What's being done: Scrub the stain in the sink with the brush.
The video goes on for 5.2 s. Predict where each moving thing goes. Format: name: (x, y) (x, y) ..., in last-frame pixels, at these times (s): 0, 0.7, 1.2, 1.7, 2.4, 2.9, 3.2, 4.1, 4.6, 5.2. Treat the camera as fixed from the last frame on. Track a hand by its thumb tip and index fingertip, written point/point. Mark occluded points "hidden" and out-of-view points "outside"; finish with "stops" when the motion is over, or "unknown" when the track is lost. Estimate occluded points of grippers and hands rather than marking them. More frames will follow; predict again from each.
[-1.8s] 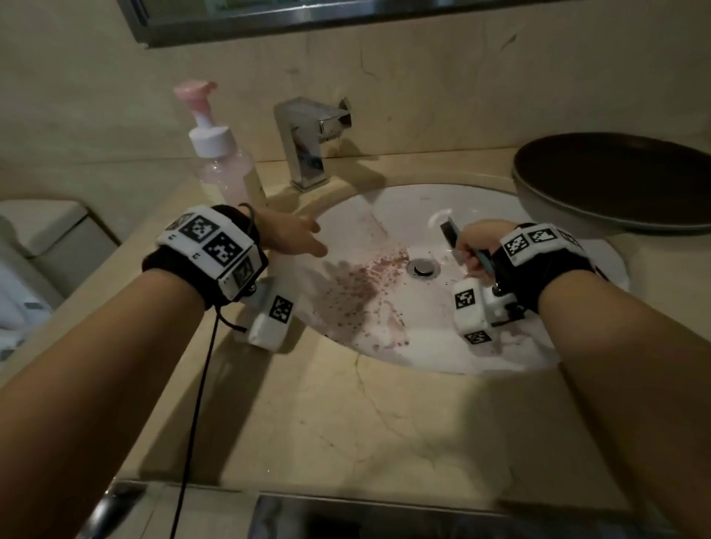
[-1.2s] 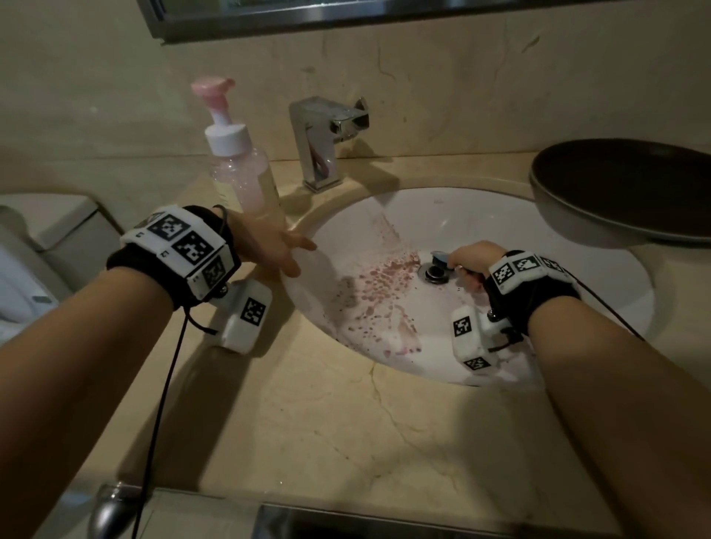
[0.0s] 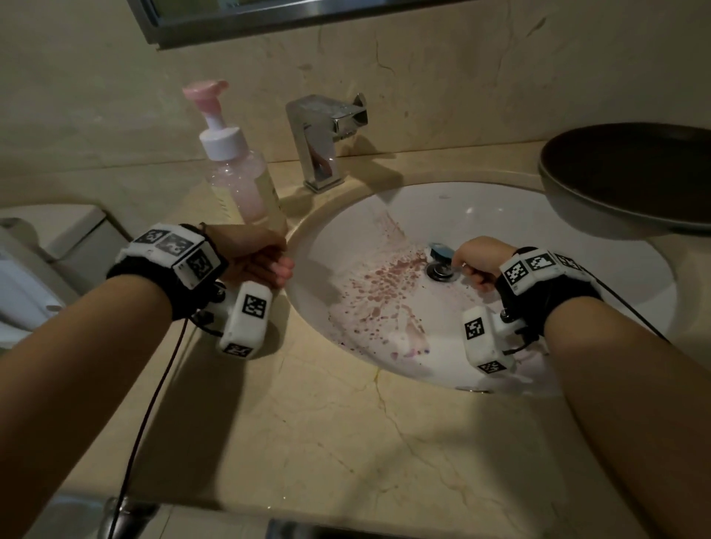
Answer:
blue scrub brush: (453, 259) (424, 278) (427, 273) (400, 298) (420, 281) (434, 295) (459, 265) (428, 316) (434, 310) (454, 299)
left hand: (291, 245)/(290, 268) (285, 239)/(283, 251) (287, 235)/(286, 248) (285, 230)/(280, 246) (286, 234)/(284, 248) (286, 236)/(287, 249) (285, 233)/(284, 247) (283, 239)/(286, 251) (284, 231)/(283, 247) (289, 230)/(285, 248)
right hand: (457, 266)/(462, 267) (443, 280)/(425, 269) (435, 277)/(425, 273) (426, 292)/(399, 288) (441, 288)/(416, 277) (465, 300)/(430, 291) (479, 275)/(464, 261) (456, 315)/(422, 308) (461, 310)/(430, 297) (471, 301)/(458, 288)

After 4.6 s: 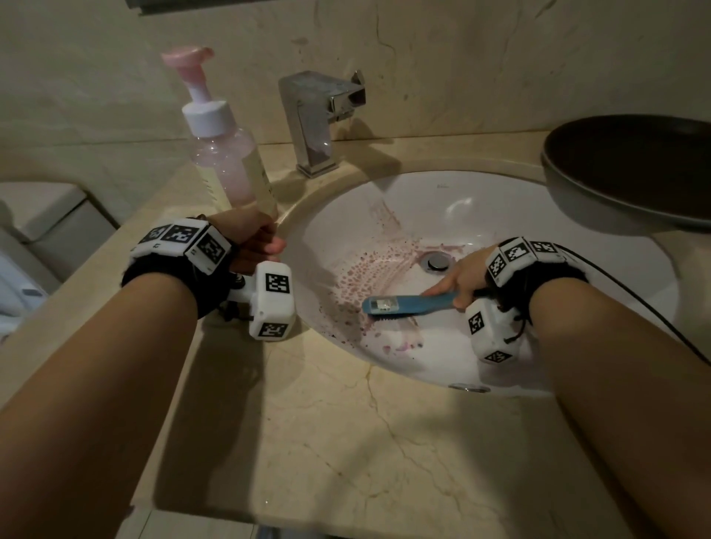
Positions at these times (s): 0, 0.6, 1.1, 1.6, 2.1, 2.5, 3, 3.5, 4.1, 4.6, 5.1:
blue scrub brush: (429, 302) (449, 291) (456, 320) (454, 303) (430, 330) (423, 309) (400, 293) (410, 265) (434, 237) (441, 107) (395, 47)
right hand: (457, 304)/(425, 290) (467, 294)/(454, 280) (495, 308)/(456, 308) (490, 299)/(450, 295) (470, 321)/(430, 316) (459, 298)/(426, 299) (429, 296)/(410, 289) (427, 279)/(420, 269) (435, 253)/(451, 264) (408, 145)/(415, 151) (355, 78)/(359, 91)

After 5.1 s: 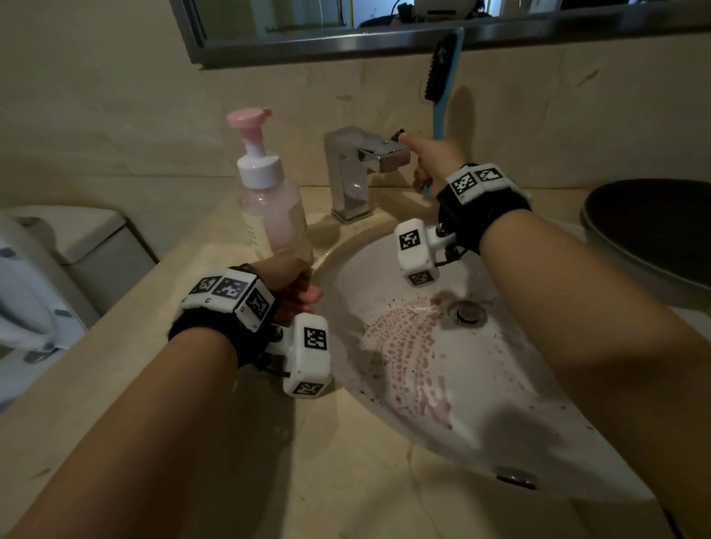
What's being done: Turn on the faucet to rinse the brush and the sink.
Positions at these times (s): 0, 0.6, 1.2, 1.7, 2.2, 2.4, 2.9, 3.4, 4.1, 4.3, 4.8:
blue scrub brush: (440, 111) (439, 101) (438, 101) (438, 102) (441, 105) (441, 106) (487, 155) (479, 303) (460, 346) (464, 362) (467, 331)
left hand: (315, 267)/(306, 277) (314, 273)/(312, 287) (314, 273)/(316, 290) (315, 275)/(311, 284) (315, 271)/(317, 286) (315, 271)/(317, 287) (315, 271)/(313, 285) (318, 267)/(313, 283) (315, 272)/(311, 292) stops
right hand: (398, 136)/(402, 148) (399, 139)/(413, 146) (399, 141)/(411, 148) (402, 143)/(415, 148) (401, 142)/(413, 146) (402, 142)/(410, 146) (469, 164)/(473, 188) (489, 295)/(491, 303) (483, 346)/(458, 342) (489, 363)/(463, 362) (489, 331)/(469, 324)

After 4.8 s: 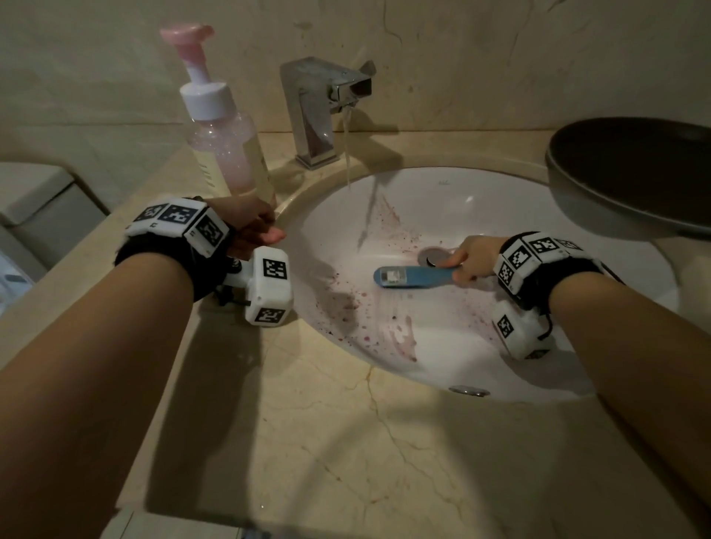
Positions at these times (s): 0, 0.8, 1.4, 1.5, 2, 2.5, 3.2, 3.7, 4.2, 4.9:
blue scrub brush: (434, 276) (412, 273) (471, 319) (462, 310) (543, 264) (526, 271) (422, 304) (409, 184) stops
left hand: (277, 219)/(274, 237) (276, 218)/(274, 235) (276, 217)/(275, 234) (277, 217)/(275, 234) (276, 211)/(275, 229) (276, 215)/(272, 226) (276, 212)/(269, 221) (276, 215)/(270, 224) stops
right hand: (454, 274)/(436, 269) (436, 271)/(416, 269) (496, 305)/(476, 299) (489, 304)/(471, 296) (560, 265)/(562, 259) (545, 271)/(539, 264) (450, 297)/(427, 293) (430, 174)/(407, 170) (437, 169)/(415, 171) (436, 172)/(414, 173)

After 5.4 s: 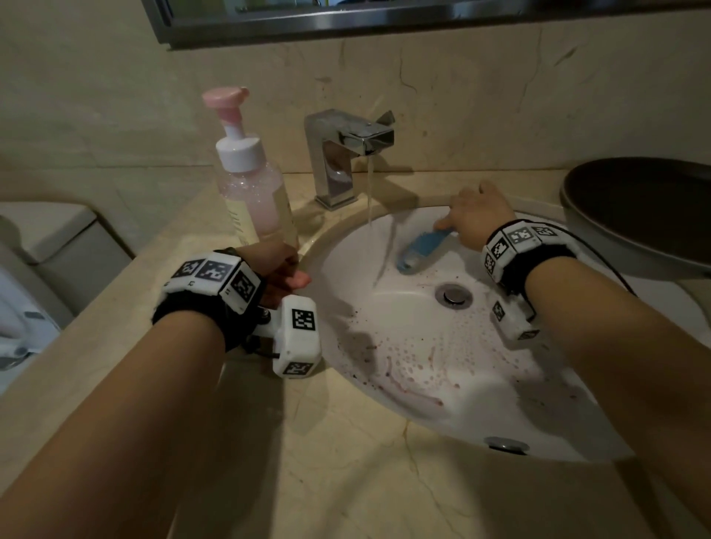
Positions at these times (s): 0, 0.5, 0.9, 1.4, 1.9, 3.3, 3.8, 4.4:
blue scrub brush: (431, 241) (441, 249) (433, 257) (398, 241) (422, 224) (407, 230) (412, 235) (424, 241)
right hand: (456, 223)/(431, 226) (460, 230)/(436, 236) (450, 241)/(432, 247) (451, 241)/(423, 244) (454, 213)/(435, 216) (433, 218)/(414, 219) (438, 221)/(417, 225) (445, 237)/(432, 240)

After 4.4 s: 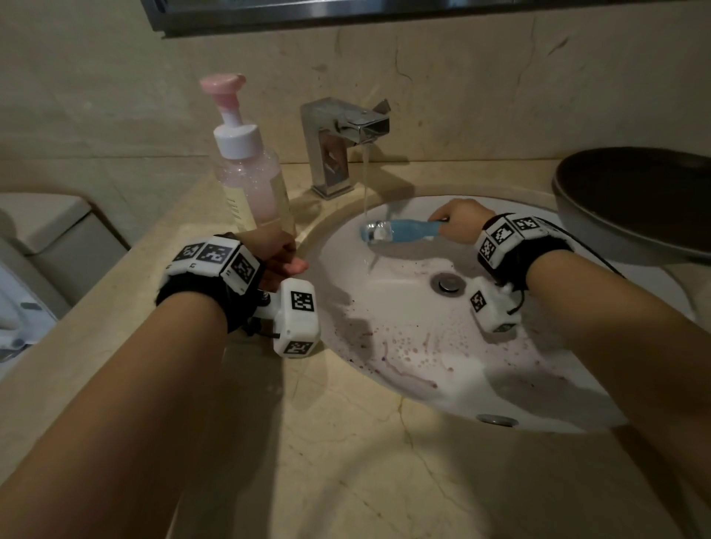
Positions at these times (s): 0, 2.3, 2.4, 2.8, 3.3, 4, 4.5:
blue scrub brush: (419, 230) hidden (463, 264) (435, 266) (450, 262) (433, 280) (476, 273)

